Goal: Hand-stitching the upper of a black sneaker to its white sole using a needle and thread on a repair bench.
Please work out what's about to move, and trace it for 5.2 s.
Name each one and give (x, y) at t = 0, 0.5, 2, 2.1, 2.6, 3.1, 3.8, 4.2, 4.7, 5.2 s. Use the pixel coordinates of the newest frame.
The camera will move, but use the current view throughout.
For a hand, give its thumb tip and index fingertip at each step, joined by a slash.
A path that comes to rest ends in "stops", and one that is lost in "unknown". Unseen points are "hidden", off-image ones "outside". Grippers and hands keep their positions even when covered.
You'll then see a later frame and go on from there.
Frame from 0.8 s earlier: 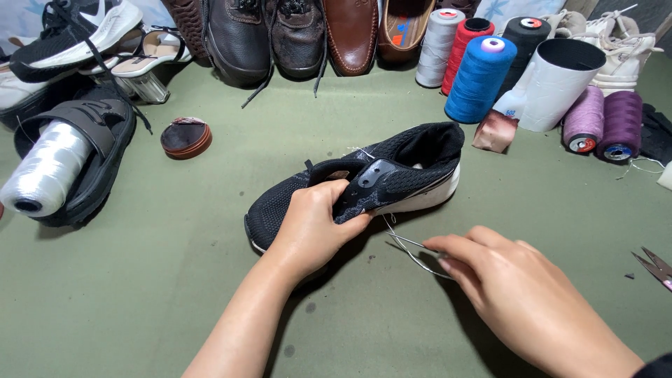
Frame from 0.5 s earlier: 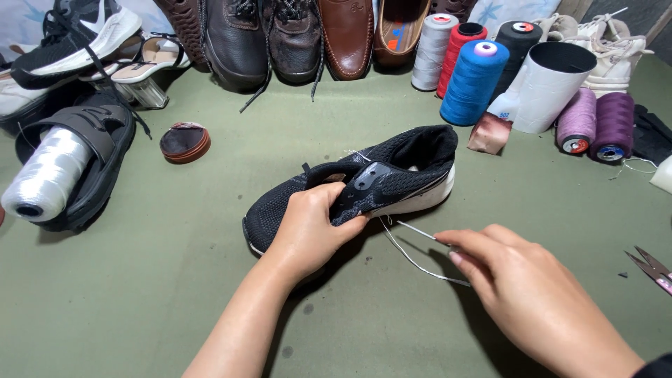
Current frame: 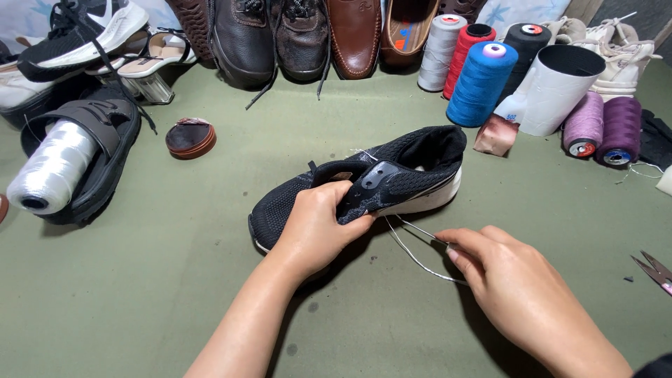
black sneaker with white sole: (363, 191) (364, 191) (364, 190) (363, 191) (363, 190) (363, 190) (363, 191) (363, 191) (362, 190) (362, 178)
stitching awl with wooden handle: (441, 242) (438, 234) (420, 268) (420, 268) (414, 269) (416, 271) (420, 271) (427, 267) (552, 236) (538, 254)
length of white stitching thread: (415, 258) (415, 258) (401, 242) (400, 242) (400, 242) (401, 243) (404, 240) (404, 239) (433, 240) (433, 240)
left hand: (367, 217)/(353, 221) (367, 217)/(353, 220) (369, 216)/(357, 219) (368, 217)/(357, 218) (368, 216)/(355, 220) (368, 217)/(355, 220) (367, 217)/(354, 219) (368, 217)/(352, 219) (366, 217)/(350, 221) (360, 201)/(347, 205)
right hand: (453, 254)/(438, 240) (455, 243)/(436, 234) (420, 278)/(411, 253) (419, 279)/(411, 253) (406, 274)/(404, 249) (408, 278)/(407, 251) (411, 277)/(413, 248) (419, 271)/(421, 243) (535, 238)/(544, 220) (449, 233)/(454, 205)

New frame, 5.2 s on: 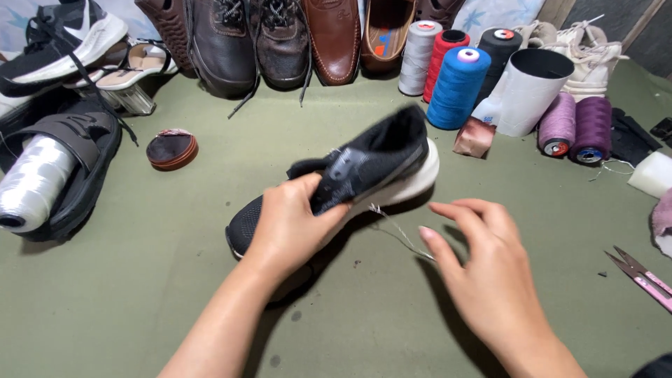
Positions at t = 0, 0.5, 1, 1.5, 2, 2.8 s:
black sneaker with white sole: (344, 183) (324, 204) (337, 205) (327, 192) (322, 176) (321, 175)
stitching awl with wooden handle: (518, 251) (508, 267) (508, 267) (508, 267) hidden hidden
length of white stitching thread: (401, 233) (376, 179) (357, 140) (356, 171) (374, 179) (353, 182)
left hand: (343, 205)/(330, 210) (316, 181)/(326, 182) (336, 170)/(347, 183) (342, 168)/(339, 172) (336, 181)/(333, 175) (328, 169)/(328, 169)
right hand: (430, 234)/(434, 207) (368, 197)/(367, 201) (382, 161)/(385, 176) (363, 175)/(369, 181) (369, 175)/(373, 178) (370, 175)/(374, 180)

